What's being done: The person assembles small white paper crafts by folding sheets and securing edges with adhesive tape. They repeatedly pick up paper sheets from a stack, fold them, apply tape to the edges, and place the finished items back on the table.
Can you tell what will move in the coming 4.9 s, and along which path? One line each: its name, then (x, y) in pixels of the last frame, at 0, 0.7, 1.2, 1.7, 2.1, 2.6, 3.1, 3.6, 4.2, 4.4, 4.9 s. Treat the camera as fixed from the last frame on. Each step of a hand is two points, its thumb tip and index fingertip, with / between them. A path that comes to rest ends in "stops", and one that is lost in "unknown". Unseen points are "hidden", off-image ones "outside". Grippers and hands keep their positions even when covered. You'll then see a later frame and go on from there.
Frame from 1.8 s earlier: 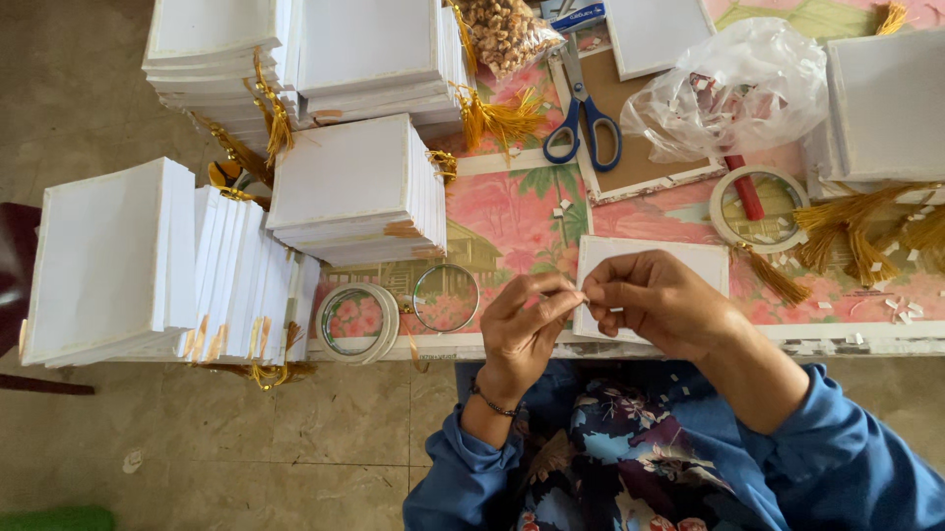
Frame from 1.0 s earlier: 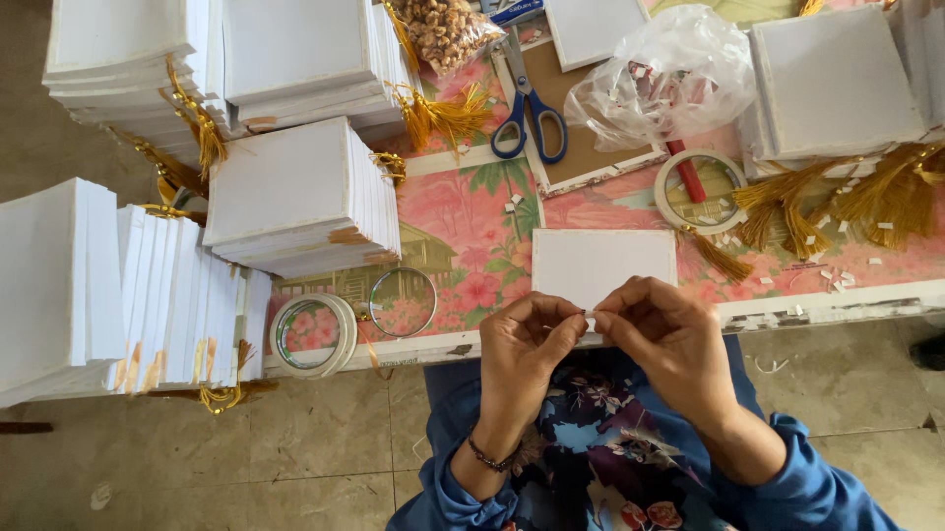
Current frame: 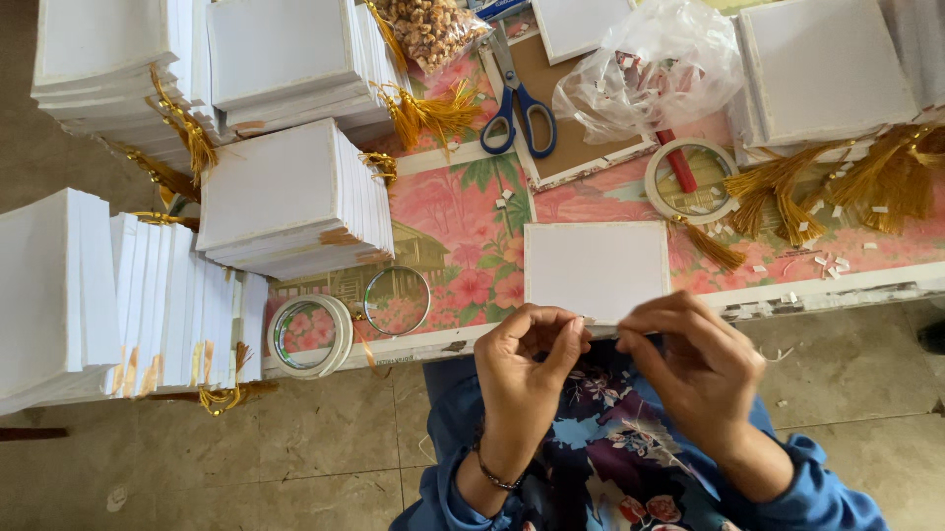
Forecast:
tiny white adhesive tab: hidden hidden hidden hidden (573, 278) (580, 285) (580, 292) (583, 308) (588, 309) (591, 301) (616, 308)
left hand: (581, 323)/(580, 329) (467, 219)/(470, 229) (493, 204)/(492, 204) (492, 205)/(490, 208) (568, 277)/(565, 279) (584, 293)/(578, 288) (583, 295)/(580, 295) (586, 313)/(588, 313) (580, 310)/(582, 312) (585, 305)/(585, 305) (615, 315)/(616, 311)
right hand: (624, 333)/(626, 328) (655, 278)/(659, 272) (686, 260)/(685, 258) (685, 260)/(687, 256) (584, 284)/(574, 288) (584, 283)/(581, 293) (586, 294)/(583, 301) (584, 310)/(585, 318) (684, 275)/(688, 258) (716, 269)/(712, 263) (623, 315)/(623, 317)

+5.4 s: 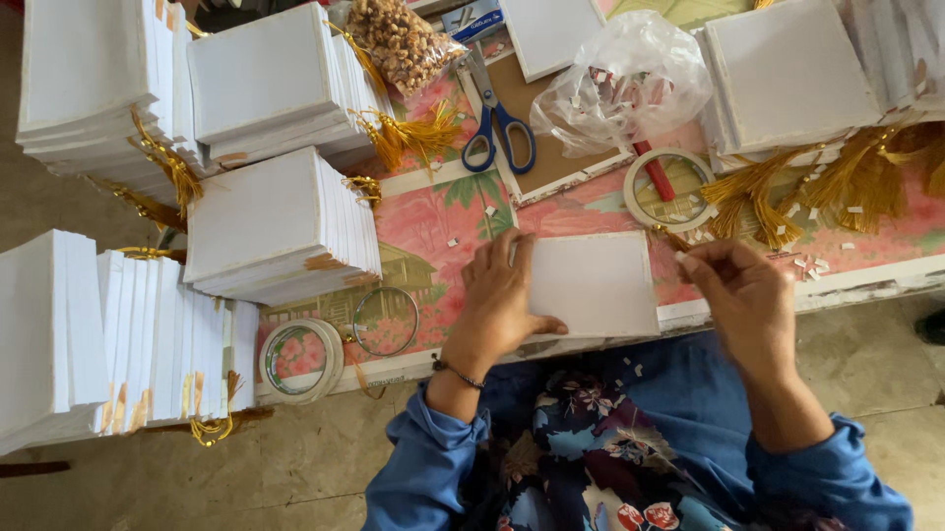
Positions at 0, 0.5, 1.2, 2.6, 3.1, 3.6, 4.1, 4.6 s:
white paper booklet with gold tassel: (586, 285) (588, 312) (578, 312) (570, 315) (570, 314) (569, 315) (568, 300) (585, 290)
tiny white adhesive tab: (679, 257) (691, 249) (666, 270) (654, 272) (649, 271) (654, 270) (639, 250) hidden
left hand: (565, 335)/(532, 239) (554, 308)/(548, 287) (542, 332)/(532, 322) (543, 333)/(533, 327) (544, 332)/(537, 325) (543, 333)/(535, 327) (536, 314)/(520, 307) (491, 219)/(489, 216)
right hand: (683, 260)/(685, 261) (701, 249)/(696, 247) (674, 267)/(668, 269) (656, 267)/(666, 268) (659, 270)/(667, 268) (651, 271)/(676, 259) (641, 297)/(640, 268) (638, 277)/(632, 265)

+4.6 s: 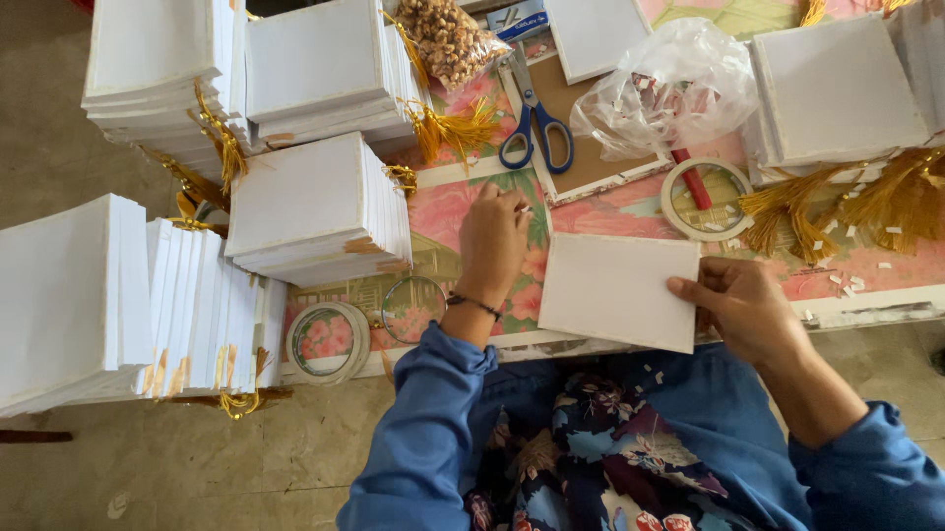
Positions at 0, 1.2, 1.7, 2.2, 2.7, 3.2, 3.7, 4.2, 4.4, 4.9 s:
tiny white adhesive tab: (523, 208) (619, 296) (617, 303) (609, 309) (619, 333) (611, 324) (600, 322) (543, 274) (544, 280) (546, 284)
left hand: (527, 215)/(525, 212) (619, 292)/(614, 296) (623, 307)/(621, 311) (612, 314)/(611, 321) (617, 323)/(616, 327) (611, 324)/(611, 331) (596, 323)/(590, 324) (547, 282)/(538, 281) (544, 282)/(539, 286) (546, 287)/(542, 294)
right hand: (673, 282)/(665, 270) (629, 294)/(626, 301) (627, 305)/(630, 315) (617, 312)/(619, 322) (621, 318)/(623, 324) (615, 322)/(614, 331) (702, 281)/(705, 270) (695, 303)/(695, 270) (688, 300)/(693, 268) (688, 288)/(695, 264)

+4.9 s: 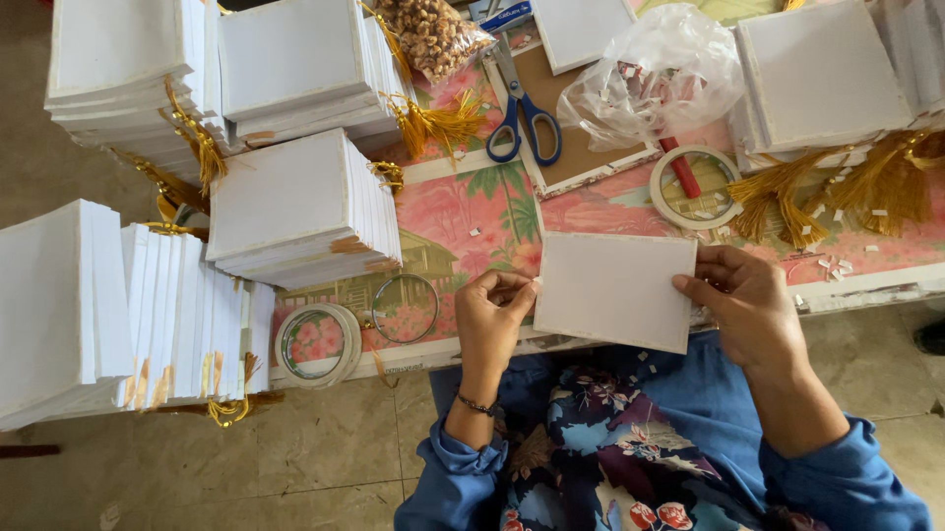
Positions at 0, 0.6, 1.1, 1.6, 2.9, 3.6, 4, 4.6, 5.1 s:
white paper booklet with gold tassel: (614, 291) (639, 301) (640, 303) (641, 303) (647, 301) (858, 56) (835, 68) stops
thin white tape roll: (695, 186) (695, 186) (695, 186) (695, 186) (695, 186) (695, 186) (695, 186) (755, 229) (697, 257)
tiny white adhesive tab: (536, 280) (537, 291) (552, 293) (550, 289) (557, 295) hidden hidden hidden hidden
left hand: (537, 283)/(532, 291) (528, 292)/(524, 290) (544, 291)/(540, 291) (542, 285)/(539, 291) (546, 288)/(542, 291) (520, 301)/(521, 301) (516, 295)/(517, 297) (521, 296)/(523, 297) (528, 298)/(529, 302)
right hand: (678, 279)/(685, 255) (705, 295)/(732, 280) (701, 294)/(722, 280) (699, 295)/(719, 280) (681, 307)/(690, 288) (875, 113)/(890, 140) (857, 131)/(854, 149) (778, 230)/(807, 213) (730, 235)/(732, 223)

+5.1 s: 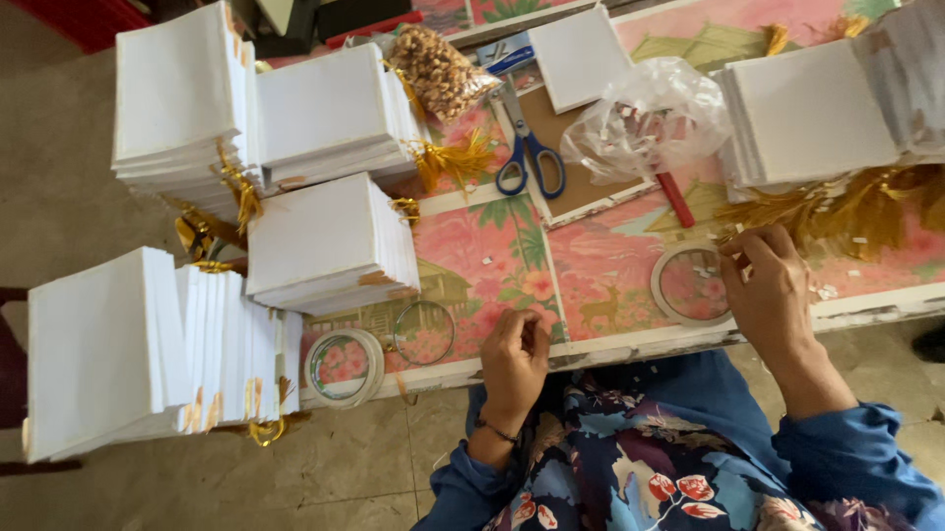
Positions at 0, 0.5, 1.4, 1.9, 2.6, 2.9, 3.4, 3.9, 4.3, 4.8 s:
thin white tape roll: (694, 283) (699, 279) (738, 228) (749, 318) (742, 306) (781, 288) (775, 287) (739, 305) (707, 316) (693, 306)
left hand: (539, 323)/(540, 327) (517, 275)/(523, 259) (656, 344)/(594, 243) (671, 353)/(683, 338) (466, 197)/(470, 190) (463, 191)/(468, 190) (482, 264)/(483, 261) (553, 285)/(546, 281) (574, 295)/(566, 288) (572, 309)/(574, 300)
right hand: (725, 260)/(726, 249) (655, 324)/(666, 304) (726, 268)/(694, 264) (658, 352)/(629, 284) (657, 279)/(652, 294) (682, 277)/(662, 267) (672, 294)/(675, 279) (650, 304)/(658, 295) (625, 305)/(632, 309) (622, 301)/(630, 302)

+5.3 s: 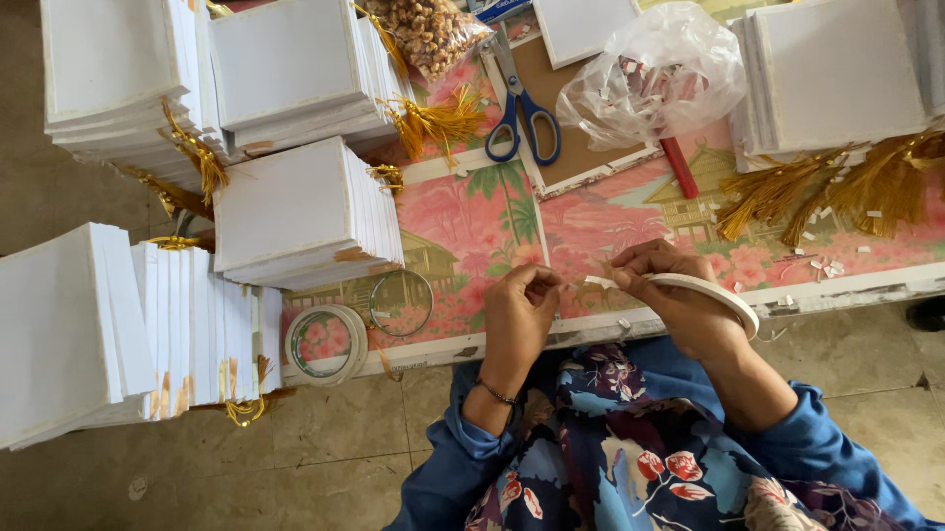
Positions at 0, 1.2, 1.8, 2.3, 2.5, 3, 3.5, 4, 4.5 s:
thin white tape roll: (701, 302) (710, 318) (705, 303) (712, 295) (715, 298) (685, 289) (672, 295) (664, 303) (663, 305)
left hand: (561, 291)/(562, 281) (613, 295)/(607, 290) (491, 277)/(485, 274) (575, 299)/(575, 288) (578, 295)/(571, 290) (556, 296)/(556, 291) (546, 286)/(551, 281) (552, 290)/(551, 286) (563, 289)/(554, 291)
right hand: (613, 274)/(620, 287) (621, 278)/(625, 288) (622, 278)/(630, 285) (629, 270)/(632, 279) (633, 274)/(636, 284) (608, 276)/(620, 276) (600, 279)/(608, 280) (593, 283)/(604, 283) (594, 282)/(601, 281)

